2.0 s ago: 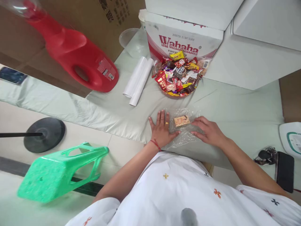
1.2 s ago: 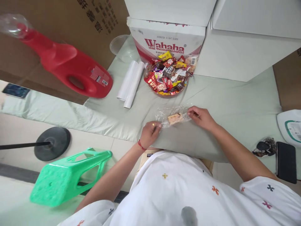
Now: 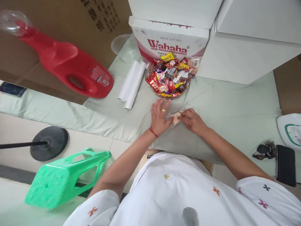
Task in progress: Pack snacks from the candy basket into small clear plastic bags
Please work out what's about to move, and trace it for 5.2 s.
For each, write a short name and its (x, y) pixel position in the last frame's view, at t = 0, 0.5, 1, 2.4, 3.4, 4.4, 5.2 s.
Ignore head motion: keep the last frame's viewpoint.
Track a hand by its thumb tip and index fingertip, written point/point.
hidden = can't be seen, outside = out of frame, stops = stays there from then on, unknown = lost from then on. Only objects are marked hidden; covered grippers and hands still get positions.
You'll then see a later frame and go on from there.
clear plastic bag: (176, 117) (174, 120) (175, 118) (183, 115) (174, 119) hidden hidden
left hand: (173, 116)/(171, 105) (164, 132)/(166, 124) (163, 117)/(169, 116) (178, 122)/(181, 119) (175, 122)/(175, 114) (152, 120)/(152, 124) (142, 95)/(143, 92)
right hand: (183, 120)/(177, 120) (184, 119)/(177, 119) (183, 119)/(176, 118) (184, 107)/(183, 109) (175, 122)/(174, 112) (246, 101)/(243, 106) (206, 131)/(204, 132)

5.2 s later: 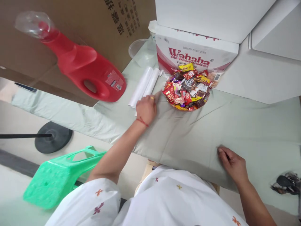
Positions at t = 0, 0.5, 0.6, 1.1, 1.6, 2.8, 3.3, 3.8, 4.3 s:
clear plastic bag: hidden hidden (161, 79) (185, 137) (190, 141) (195, 141) (196, 145) (195, 146) (202, 144)
left hand: (154, 104)/(155, 101) (164, 86)/(165, 85) (159, 89)/(160, 90) (186, 145)/(178, 146) (180, 139)/(177, 144) (199, 155)/(191, 135) (187, 137)/(179, 131) (184, 130)/(181, 130) (199, 143)/(193, 142)
right hand: (220, 151)/(217, 150) (220, 154)/(217, 153) (222, 155)/(219, 154) (190, 143)/(185, 135) (197, 143)/(197, 144) (199, 146)/(197, 144) (204, 152)/(202, 153) (205, 156)/(203, 157) (210, 156)/(209, 157)

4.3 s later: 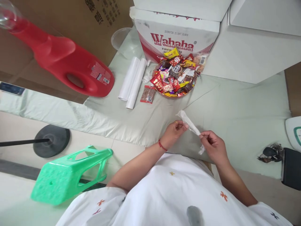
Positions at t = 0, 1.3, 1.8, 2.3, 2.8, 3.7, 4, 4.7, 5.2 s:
clear plastic bag: (192, 126) (189, 127) (185, 124) (185, 119) (180, 116) (181, 119) (180, 122) (185, 128) (183, 128)
left hand: (189, 125)/(184, 126) (182, 124)/(182, 129) (174, 115)/(176, 118) unknown
right hand: (200, 136)/(199, 138) (200, 117)/(200, 121) (196, 118)/(195, 120) (216, 108)/(206, 112) (195, 116)/(195, 121) (199, 120)/(202, 123) (199, 124)/(202, 128) (208, 132)/(209, 135) (173, 52)/(170, 48)

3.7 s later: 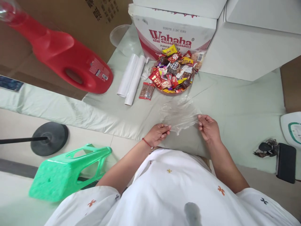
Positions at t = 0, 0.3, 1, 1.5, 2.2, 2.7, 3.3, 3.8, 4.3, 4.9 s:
clear plastic bag: (179, 115) (178, 118) (183, 124) (181, 124) (181, 124) (181, 124) (181, 124) (181, 124) (181, 124) (180, 127)
dark brown snack packet with white label: (174, 67) (174, 67) (174, 67) (174, 67) hidden hidden (174, 67) (182, 115) (179, 124) (179, 124)
yellow wrapped candy: (170, 50) (170, 50) (170, 50) (165, 49) (165, 75) stops
left hand: (175, 127)/(168, 131) (167, 135)/(160, 139) (173, 136)/(169, 118) stops
right hand: (197, 115)/(199, 119) (197, 119)/(199, 124) (205, 128)/(206, 131) (171, 48)/(169, 44) (178, 77)/(180, 69) (181, 74)/(177, 64) (175, 75)/(180, 67) (184, 109)/(183, 112) (185, 110)/(180, 104) (200, 125)/(193, 123)

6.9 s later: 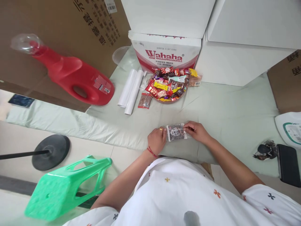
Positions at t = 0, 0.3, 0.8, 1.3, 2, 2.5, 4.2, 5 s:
clear plastic bag: (176, 132) (177, 131) (179, 130) (180, 131) (179, 128) (180, 127) (263, 74) (263, 74)
dark brown snack packet with white label: (176, 132) (176, 132) (175, 131) (179, 131) (178, 128) (179, 127) (263, 74) (263, 74)
clear plastic bag: (145, 83) (145, 83) (145, 83) (145, 83) (145, 83) (145, 83) (145, 83) (159, 108)
left hand: (165, 129)/(164, 134) (164, 130)/(164, 130) (163, 129)/(161, 130) (175, 133)/(177, 132) (176, 132)/(177, 132) (182, 147)/(184, 130) (155, 124)/(156, 126) (154, 110)/(154, 110)
right hand: (184, 129)/(183, 130) (185, 126)/(186, 128) (177, 138)/(172, 134) (186, 131)/(181, 129) (178, 130)/(176, 131) (177, 148)/(173, 138) (266, 100)/(261, 99) (200, 127)/(199, 126)

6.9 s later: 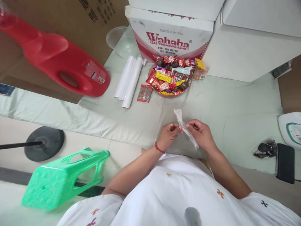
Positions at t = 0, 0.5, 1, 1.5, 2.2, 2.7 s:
clear plastic bag: (185, 129) (189, 128) (186, 127) (183, 125) (180, 123) (187, 123)
left hand: (183, 127)/(181, 130) (179, 128)/(175, 130) (193, 133)/(191, 130) (188, 133)/(178, 132) (187, 130)/(182, 131) (188, 129)/(180, 137)
right hand: (186, 125)/(187, 128) (194, 121)/(195, 124) (193, 123)/(194, 125) (187, 124)/(187, 128) (185, 125)/(185, 127) (192, 124)/(191, 125)

